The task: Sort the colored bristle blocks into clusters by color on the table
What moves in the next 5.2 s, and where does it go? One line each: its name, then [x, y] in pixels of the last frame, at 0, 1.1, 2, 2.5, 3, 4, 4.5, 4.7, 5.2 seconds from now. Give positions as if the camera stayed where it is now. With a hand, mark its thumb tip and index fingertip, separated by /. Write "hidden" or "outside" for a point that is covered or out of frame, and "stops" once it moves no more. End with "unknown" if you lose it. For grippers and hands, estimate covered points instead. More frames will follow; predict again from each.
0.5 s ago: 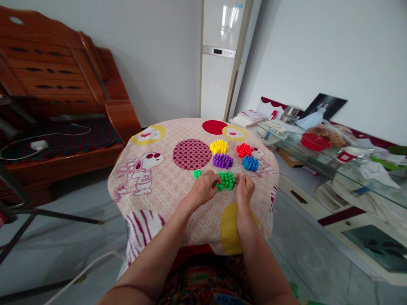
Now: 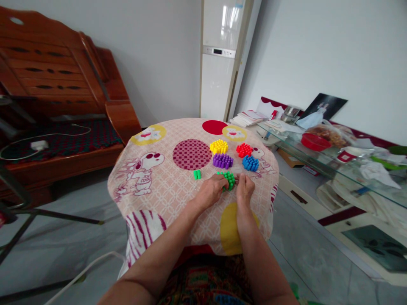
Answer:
green bristle block: [197, 175] [197, 175] [197, 175] [197, 175] [217, 181] stops
left hand: [222, 188]/[227, 190] [218, 181]/[224, 176] [227, 190]/[230, 193] [225, 194]/[230, 189] [211, 186]/[217, 178] [213, 186]/[216, 177] [210, 188]/[214, 172] [206, 187]/[213, 173] [206, 190]/[214, 174]

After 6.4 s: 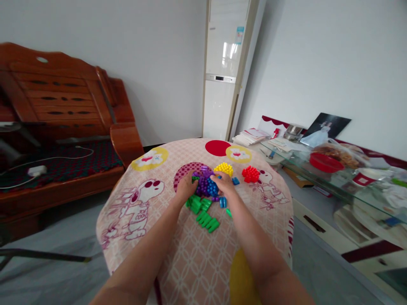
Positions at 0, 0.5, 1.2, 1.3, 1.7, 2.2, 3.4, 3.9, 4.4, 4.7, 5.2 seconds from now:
bunch of green blocks: [202, 212] [201, 217] [201, 217] [201, 217] [201, 217] [201, 217] [201, 217] [201, 217] [189, 218] hidden hidden
bunch of purple blocks: [202, 180] [196, 181] [191, 187] [190, 192] [196, 199] hidden hidden hidden hidden hidden hidden
bunch of blue blocks: [214, 186] [209, 188] [208, 193] [209, 196] [210, 197] [217, 198] [210, 200] [210, 200] hidden hidden hidden
bunch of red blocks: [251, 175] [248, 174] [213, 179] [210, 181] [214, 180] [215, 181] [205, 188] [203, 192] hidden hidden hidden
bunch of yellow blocks: [223, 169] [223, 169] [205, 169] [203, 172] [210, 166] [209, 167] [189, 185] [198, 181] hidden hidden hidden
left hand: [197, 180]/[196, 171] [189, 172]/[184, 164] [194, 171]/[194, 167] [193, 169]/[193, 166] [208, 169]/[209, 163] [202, 202]/[210, 186] [186, 162]/[191, 160] [198, 183]/[200, 182] [173, 179]/[177, 175] [178, 178]/[182, 177] [186, 176]/[189, 177]
right hand: [211, 176]/[213, 172] [253, 166]/[253, 163] [206, 167]/[205, 165] [201, 168]/[198, 166] [223, 166]/[219, 163] [220, 176]/[216, 177] [204, 168]/[199, 166] [209, 186]/[205, 187] [201, 235]/[192, 212] [190, 209]/[185, 199] [213, 203]/[212, 184]

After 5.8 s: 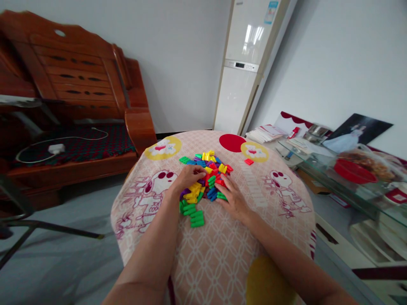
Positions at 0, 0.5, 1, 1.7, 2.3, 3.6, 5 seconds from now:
green bristle block: [184, 159] [184, 159] [184, 159] [186, 159] [199, 160] hidden hidden
blue bristle block: hidden hidden hidden hidden hidden [229, 172] [267, 172]
left hand: [206, 175]/[207, 176] [190, 165]/[191, 163] [191, 170]/[192, 162] [188, 163]/[187, 157] [193, 160]/[195, 155] [221, 169]/[224, 169] [205, 172]/[206, 169]
right hand: [217, 198]/[214, 184] [245, 159]/[244, 160] [217, 162]/[213, 163] [232, 171]/[229, 170] [230, 173]/[225, 172] [229, 173]/[227, 173] [266, 177]/[266, 177]

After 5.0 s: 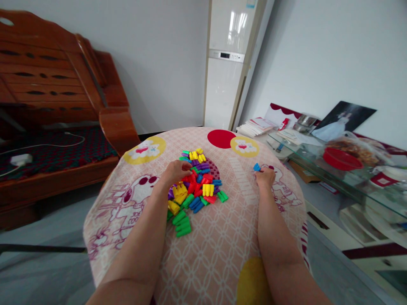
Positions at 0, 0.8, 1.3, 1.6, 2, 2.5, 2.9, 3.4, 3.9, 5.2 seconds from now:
blue bristle block: [257, 168] [257, 168] [258, 168] [258, 168] [258, 167] [258, 167] [258, 167] [258, 167] [262, 169] [265, 170]
yellow bristle block: hidden [186, 169] [184, 172] [195, 165] [212, 170] [241, 165] stops
left hand: [192, 173]/[193, 170] [185, 162]/[187, 157] [186, 168]/[188, 164] [196, 163]/[196, 159] [213, 168]/[216, 164] [201, 163]/[201, 159] [190, 159]/[191, 156] [193, 165]/[196, 163] [175, 164]/[180, 160] [185, 170]/[189, 162]
right hand: [257, 172]/[257, 172] [258, 173]/[257, 172] [261, 169]/[262, 166] [246, 164]/[244, 163] [215, 173]/[212, 170] [244, 167]/[242, 166] [254, 166]/[252, 163] [259, 170]/[258, 170] [266, 167]/[270, 163] [246, 167]/[243, 162]

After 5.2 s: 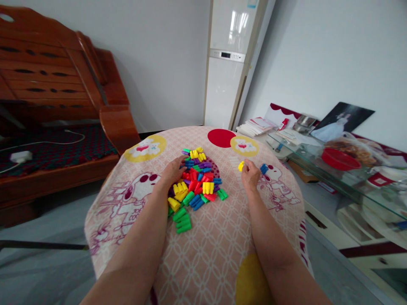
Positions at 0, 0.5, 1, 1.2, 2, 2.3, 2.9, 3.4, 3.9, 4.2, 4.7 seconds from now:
blue bristle block: [187, 164] [195, 156] [234, 158] [262, 163] [262, 168] hidden hidden hidden hidden hidden [264, 168]
blue bristle block: hidden hidden hidden hidden hidden hidden hidden hidden hidden [200, 176] [215, 171]
left hand: [185, 168]/[189, 161] [194, 159]/[193, 154] [209, 164]/[211, 159] [198, 159]/[198, 155] [175, 166]/[176, 165] [181, 177]/[182, 174] [206, 187]/[213, 172] [189, 182]/[193, 175] [186, 168]/[191, 165] [197, 181]/[202, 179] [212, 173]/[214, 170]
right hand: [246, 165]/[243, 161] [231, 163]/[229, 163] [239, 161]/[236, 161] [264, 165]/[262, 165] [263, 166]/[265, 166] [260, 166]/[259, 165] [259, 166]/[257, 165] [259, 166]/[257, 165] [259, 166]/[256, 165] [257, 165]/[255, 165] [216, 174]/[213, 173]

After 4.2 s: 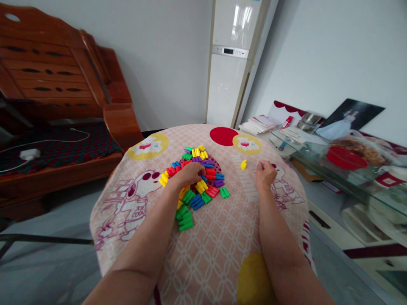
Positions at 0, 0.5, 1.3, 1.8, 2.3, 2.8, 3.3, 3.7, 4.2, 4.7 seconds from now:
blue bristle block: [202, 175] [217, 169] [277, 164] [272, 167] [271, 168] [262, 166] [265, 167] [267, 168] stops
blue bristle block: hidden hidden hidden hidden hidden [191, 168] [189, 163] [192, 156] [224, 167] [276, 163]
left hand: [200, 179]/[204, 178] [214, 172]/[216, 168] [211, 162]/[213, 159] [205, 160]/[207, 157] [181, 157]/[183, 153] [192, 174]/[194, 166] [191, 169]/[191, 166] [193, 156]/[191, 151] [221, 169]/[222, 166] [214, 164]/[216, 160]
right hand: [260, 164]/[258, 163] [218, 172]/[216, 171] [278, 167]/[276, 168] [271, 173]/[270, 171] [276, 170]/[275, 167] [266, 165]/[264, 162] [263, 165]/[260, 162] [257, 162]/[254, 161] [225, 170]/[224, 175] [282, 162]/[278, 164]

